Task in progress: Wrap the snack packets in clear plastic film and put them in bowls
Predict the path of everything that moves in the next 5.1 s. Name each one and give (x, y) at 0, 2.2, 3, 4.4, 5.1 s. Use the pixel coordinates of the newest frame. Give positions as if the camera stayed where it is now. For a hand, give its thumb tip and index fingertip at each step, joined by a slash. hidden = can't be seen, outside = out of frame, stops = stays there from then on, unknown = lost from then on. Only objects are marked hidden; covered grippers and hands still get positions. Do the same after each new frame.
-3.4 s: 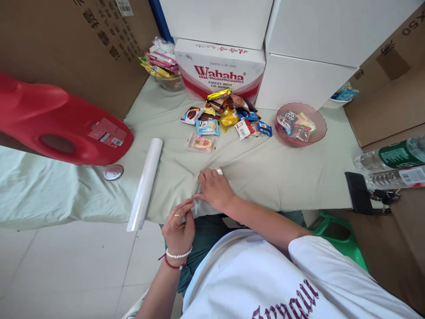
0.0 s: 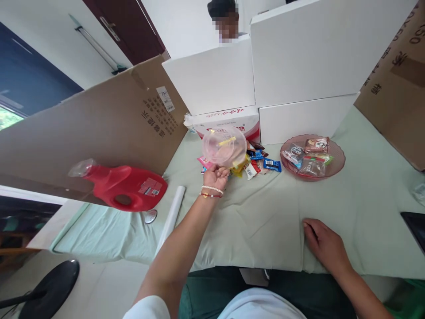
clear plastic bowl: (224, 147) hidden (330, 206) stops
white paper bowl with blue pattern: hidden (169, 135) (213, 213) (221, 239) (372, 110)
bunch of crumpled plastic film: (188, 121) (185, 125) (243, 210) (269, 143) (269, 143)
left hand: (220, 163)/(215, 168) (208, 241)/(214, 228) (228, 220)/(215, 205) (214, 235)/(222, 230) (243, 246)/(244, 246)
right hand: (305, 225)/(301, 223) (181, 142)/(185, 143) (241, 225)/(237, 207) (266, 192)/(261, 180) (376, 118)/(386, 110)

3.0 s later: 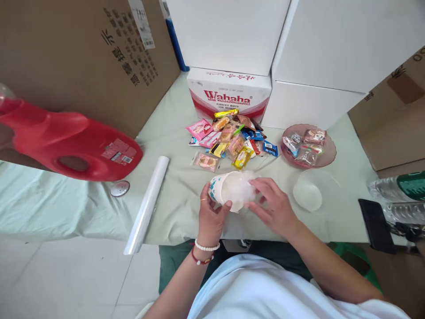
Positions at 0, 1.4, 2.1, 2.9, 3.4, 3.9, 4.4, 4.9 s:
white paper bowl with blue pattern: (226, 191) (237, 217) (366, 114) hidden hidden hidden hidden hidden
bunch of crumpled plastic film: (242, 189) (272, 125) stops
clear plastic film sheet: hidden hidden hidden hidden (273, 177) (254, 212) (256, 214) (258, 206)
left hand: (231, 199)/(211, 182) (214, 212)/(217, 207) (241, 222)/(237, 222) (233, 238)/(231, 238) (240, 210)/(242, 205) (248, 210)/(239, 207) (239, 219)/(231, 209) (215, 218)/(207, 218)
right hand: (247, 204)/(244, 186) (276, 174)/(270, 161) (370, 122)/(378, 116) unknown

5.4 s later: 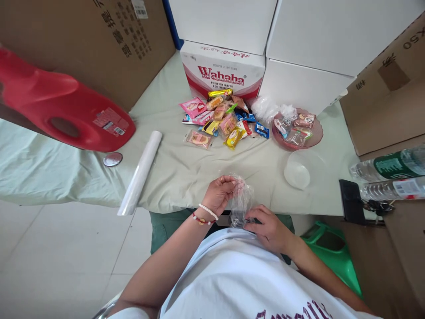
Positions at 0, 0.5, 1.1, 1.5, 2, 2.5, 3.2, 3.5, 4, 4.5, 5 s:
clear plastic film sheet: (240, 200) (238, 199) (225, 177) (231, 177) (233, 183) (233, 173) (235, 182) (239, 182) (241, 181) (237, 179) (238, 185)
pink-orange snack packet: (227, 125) (227, 125) (227, 125) (227, 125) (227, 125) (227, 125) (227, 125) (227, 125) (223, 121) (219, 116) (228, 156)
left hand: (239, 181)/(233, 181) (241, 190)/(239, 189) (194, 175)/(190, 173) (208, 185)/(216, 185) (212, 181)/(212, 181) (228, 199)/(233, 192) (222, 182)/(221, 165) stops
right hand: (253, 226)/(242, 229) (246, 193)/(245, 189) (255, 172)/(257, 174) (256, 176)/(257, 176) (260, 181)/(254, 180) (243, 145)/(239, 146) (256, 189)/(250, 191) (235, 126)/(229, 120) (237, 112)/(235, 108) (205, 104)/(215, 103) (235, 161)/(224, 146)

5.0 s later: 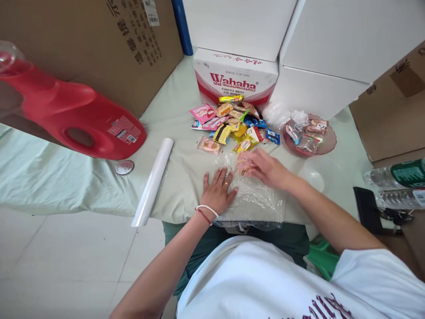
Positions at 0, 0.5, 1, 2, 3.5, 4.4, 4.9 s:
pink-orange snack packet: (245, 165) (251, 187) (240, 188) (243, 193) (242, 189) stops
left hand: (235, 189)/(233, 173) (226, 191)/(227, 175) (225, 191)/(226, 175) (216, 194)/(223, 180) (238, 194)/(241, 187) (229, 187)/(230, 187) (242, 204)/(247, 190)
right hand: (251, 170)/(241, 155) (259, 194)/(249, 181) (246, 195)/(242, 191) (258, 223)/(255, 195) (246, 178)/(242, 176) (249, 199)/(234, 194) (266, 198)/(269, 193)

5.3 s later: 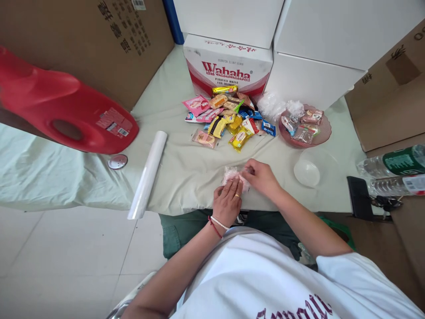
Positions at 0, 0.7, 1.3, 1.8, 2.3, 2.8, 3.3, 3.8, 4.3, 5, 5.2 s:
clear plastic film sheet: (235, 180) (241, 171) (328, 122) (313, 131) (317, 131) stops
clear plastic film sheet: (295, 109) (295, 109) (295, 109) (295, 109) (295, 109) (307, 102) (248, 180) (239, 181) (242, 184) (247, 188) (247, 187)
pink-orange snack packet: (234, 181) (241, 172) (328, 122) (313, 131) stops
left hand: (237, 196)/(244, 184) (211, 199)/(218, 196) (216, 187)/(221, 184) (216, 187)/(221, 184) (216, 187)/(221, 184) (215, 188)/(220, 184) (252, 184)/(247, 184) (233, 175)/(230, 178) (231, 180)/(226, 182) (239, 182)/(236, 182) (224, 172)/(220, 173)
right hand: (242, 173)/(244, 173) (224, 182)/(225, 177) (330, 115)/(334, 113) (314, 123)/(315, 118) (316, 110)/(320, 110) (301, 104)/(306, 109) (251, 190)/(255, 194) (259, 211)/(263, 214) (258, 179)/(257, 184) (262, 184)/(262, 182) (269, 183)/(269, 184)

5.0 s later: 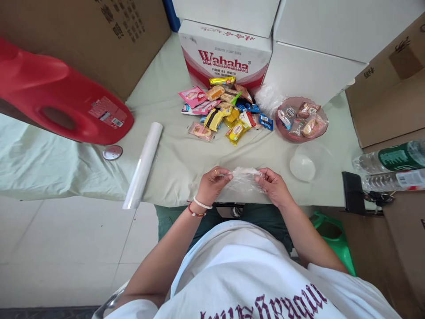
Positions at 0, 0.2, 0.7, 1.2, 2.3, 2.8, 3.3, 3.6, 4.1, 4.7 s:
clear plastic film sheet: (242, 182) (242, 180) (244, 188) (241, 181) (240, 176) (229, 172) (227, 173) (231, 173) (235, 177) (233, 171)
left hand: (233, 176)/(230, 175) (218, 165)/(215, 167) (221, 155)/(221, 161) (224, 164)/(217, 162) (227, 176)/(217, 166) (198, 169)/(197, 164) (210, 176)/(211, 167) (221, 180)/(213, 164) (221, 180)/(212, 163) (211, 169)/(212, 163)
right hand: (256, 178)/(257, 176) (263, 177)/(264, 178) (264, 182)/(264, 179) (255, 162)/(255, 168) (272, 152)/(266, 159) (258, 165)/(259, 164) (253, 161)/(256, 163) (258, 162)/(260, 163) (266, 187)/(264, 176) (248, 151)/(250, 153)

